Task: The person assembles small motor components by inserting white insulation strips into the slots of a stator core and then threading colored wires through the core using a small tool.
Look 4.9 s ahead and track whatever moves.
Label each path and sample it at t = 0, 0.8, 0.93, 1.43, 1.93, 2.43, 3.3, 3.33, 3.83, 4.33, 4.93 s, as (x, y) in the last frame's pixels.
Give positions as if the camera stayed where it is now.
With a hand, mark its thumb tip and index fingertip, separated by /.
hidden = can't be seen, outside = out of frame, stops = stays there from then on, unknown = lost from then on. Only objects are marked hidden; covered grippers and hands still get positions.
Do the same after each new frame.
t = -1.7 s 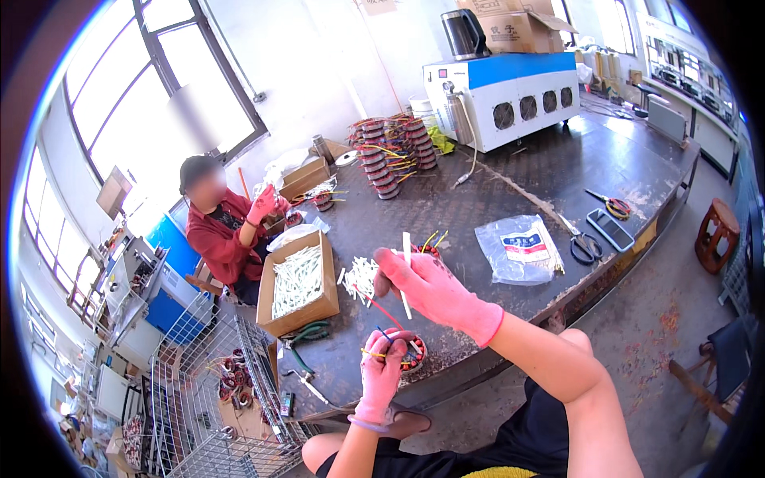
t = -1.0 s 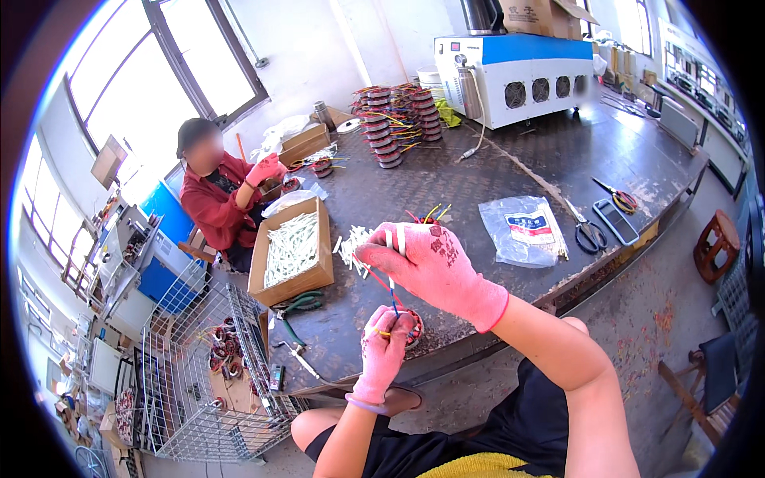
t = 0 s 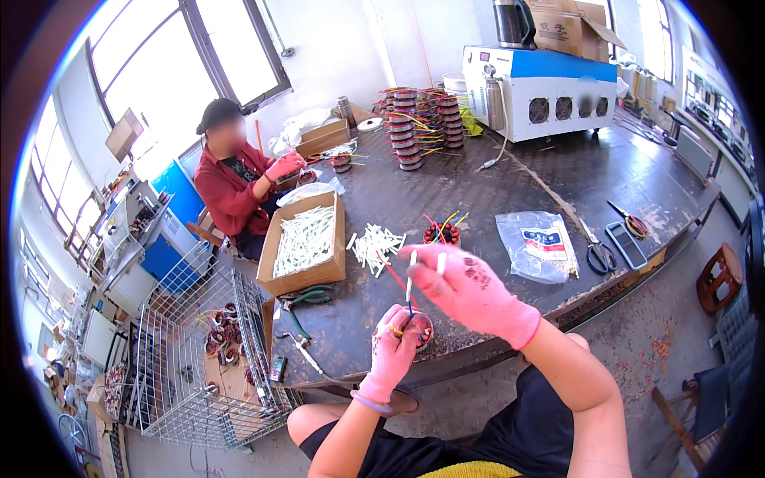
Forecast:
white insulation sleeve: (410, 276) (408, 275) (411, 272) (406, 314) (410, 317) (412, 319) (420, 305) (420, 305) (424, 319) hidden hidden
white insulation sleeve: (441, 264) (433, 270) (433, 265) (420, 314) (423, 318) (419, 327) (426, 316) (426, 318) (473, 302) (438, 285) (407, 258)
left hand: (416, 322)/(419, 322) (416, 321)/(419, 322) (416, 321)/(419, 321) (405, 322)/(392, 287) (412, 294)/(421, 288) (401, 299)/(410, 295) (409, 281)/(414, 286) (409, 282)/(414, 288) (408, 297)/(408, 282) (404, 308)/(411, 298) (407, 310)/(411, 302)
right hand: (415, 279)/(406, 262) (407, 283)/(406, 273) (404, 283)/(409, 278) (408, 324)/(415, 310) (415, 325)/(419, 316) (413, 335)/(421, 325) (419, 325)/(424, 316) (419, 326)/(424, 316) (451, 309)/(446, 314) (413, 290)/(401, 287) (399, 284)/(396, 279)

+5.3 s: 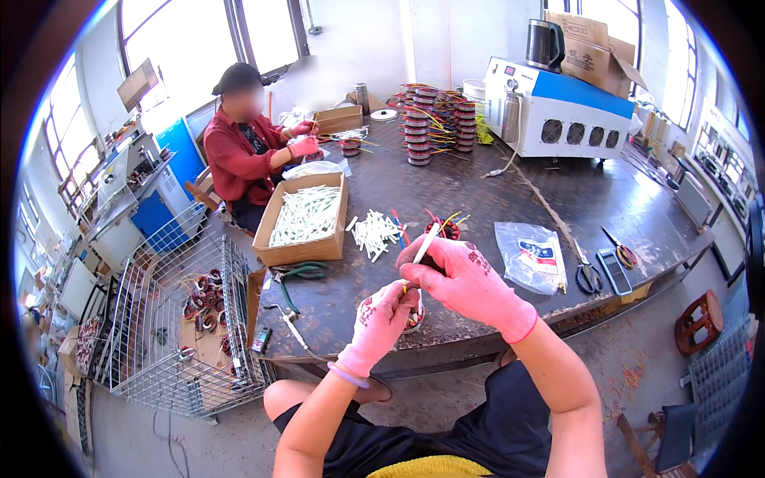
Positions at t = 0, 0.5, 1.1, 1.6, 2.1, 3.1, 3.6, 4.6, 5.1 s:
white insulation sleeve: hidden hidden (397, 310) (403, 313) (401, 310) (414, 307) hidden hidden (416, 306)
white insulation sleeve: (424, 246) (394, 290) (398, 325) (395, 308) (398, 300) (391, 302) hidden hidden (406, 313)
left hand: (406, 299)/(410, 290) (416, 332)/(383, 267) (394, 306)/(384, 275) (400, 327)/(398, 316) (394, 316)/(397, 301) (404, 318)/(399, 312) (407, 294)/(408, 292) (416, 300)/(419, 298) (381, 262)/(369, 256)
right hand: (409, 273)/(407, 268) (395, 310)/(408, 299) (396, 339)/(406, 328) (412, 338)/(410, 301) (411, 336)/(408, 301) (419, 335)/(412, 296) (407, 320)/(415, 313) (414, 331)/(422, 326) (425, 348)/(425, 340)

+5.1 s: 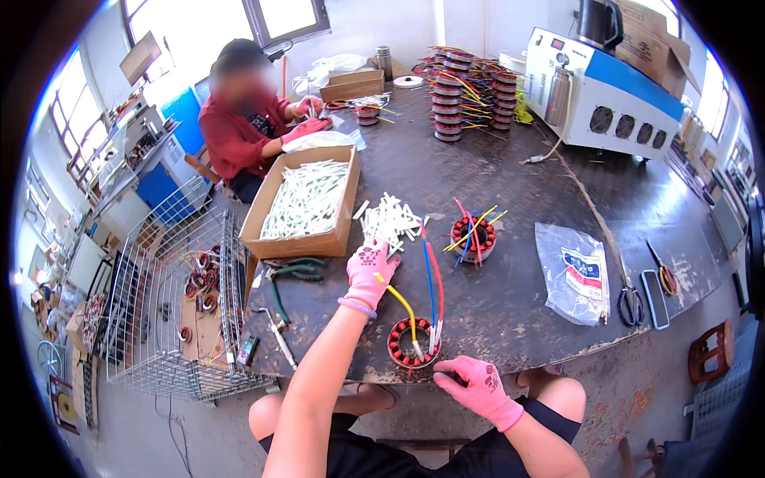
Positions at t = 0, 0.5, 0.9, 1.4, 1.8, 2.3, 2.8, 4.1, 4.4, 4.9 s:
red-wound stator with colored wires: (414, 343) (414, 343) (414, 343) (417, 341) (421, 341) (419, 334) (433, 338) (414, 348) stops
white insulation sleeve: (432, 339) (432, 339) (432, 339) (432, 337) (437, 336) (426, 333) (434, 335) (429, 356) stops
white insulation sleeve: (417, 350) (417, 350) (417, 350) (419, 347) (424, 345) (415, 334) (425, 333) (413, 355) stops
short white insulation sleeve: hidden (386, 400) (419, 402) (409, 393) (414, 375) hidden hidden hidden hidden hidden
left hand: (397, 258)/(384, 249) (380, 402)/(383, 394) (400, 373)/(408, 354) (400, 366)/(411, 348) (407, 364)/(414, 340) (423, 352)/(410, 305) (418, 353)/(416, 304) (416, 379)/(409, 351) (416, 379)/(408, 356) (420, 374)/(407, 348)
right hand: (439, 379)/(440, 369) (396, 421)/(390, 410) (417, 417)/(411, 428) (408, 406)/(405, 419) (418, 374)/(407, 389) (435, 354)/(439, 319) (429, 362)/(438, 331) (421, 350)/(423, 343) (423, 347)/(429, 341) (419, 355)/(425, 347)

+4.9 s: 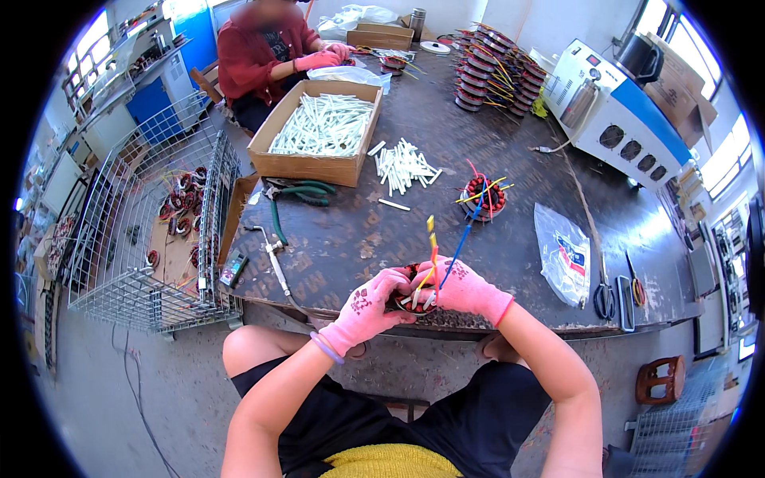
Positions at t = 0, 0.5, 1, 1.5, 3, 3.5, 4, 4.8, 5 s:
right hand: (415, 298)/(418, 292) (422, 297)/(425, 287) (424, 294)/(426, 289) (425, 292)/(424, 287) (428, 315)/(425, 300) (435, 303)/(438, 291) (431, 305)/(434, 293) (426, 302)/(429, 292) (421, 317)/(424, 302)

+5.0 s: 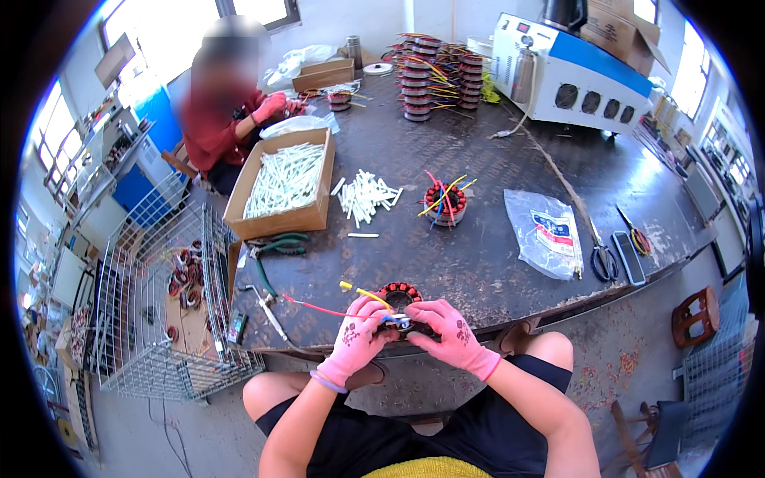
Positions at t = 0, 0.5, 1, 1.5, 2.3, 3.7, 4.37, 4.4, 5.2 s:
left hand: (394, 335)/(393, 316) (407, 356)/(424, 332) (375, 326)/(377, 320) (386, 328)/(396, 307) (387, 330)/(392, 308) (385, 302)/(386, 293) (403, 295)/(410, 294) (404, 292)/(409, 293) (381, 324)/(385, 314)
right hand: (412, 332)/(410, 318) (400, 325)/(405, 314) (398, 331)/(401, 316) (403, 333)/(402, 320) (447, 324)/(443, 311) (401, 322)/(402, 309) (404, 323)/(412, 314) (404, 322)/(412, 314) (414, 320)/(411, 303)

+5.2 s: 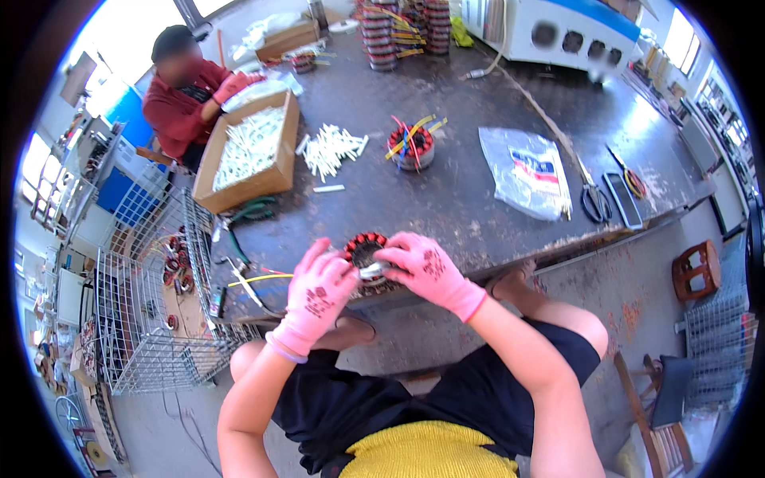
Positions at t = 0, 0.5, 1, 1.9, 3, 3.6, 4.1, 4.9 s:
white zip tie: hidden hidden hidden hidden hidden (564, 216) (457, 296) (407, 316)
left hand: (351, 278)/(353, 266) (370, 290)/(370, 259) (372, 290)/(370, 265) (375, 290)/(373, 268) (361, 285)/(359, 267) (366, 286)/(365, 270) (377, 286)/(369, 269) (375, 287)/(372, 268)
right hand: (387, 270)/(381, 252) (390, 275)/(386, 256) (390, 271)/(384, 262) (385, 266)/(380, 257) (440, 259)/(437, 249) (563, 221)/(572, 224) (481, 338)/(480, 336) (430, 354)/(429, 353)

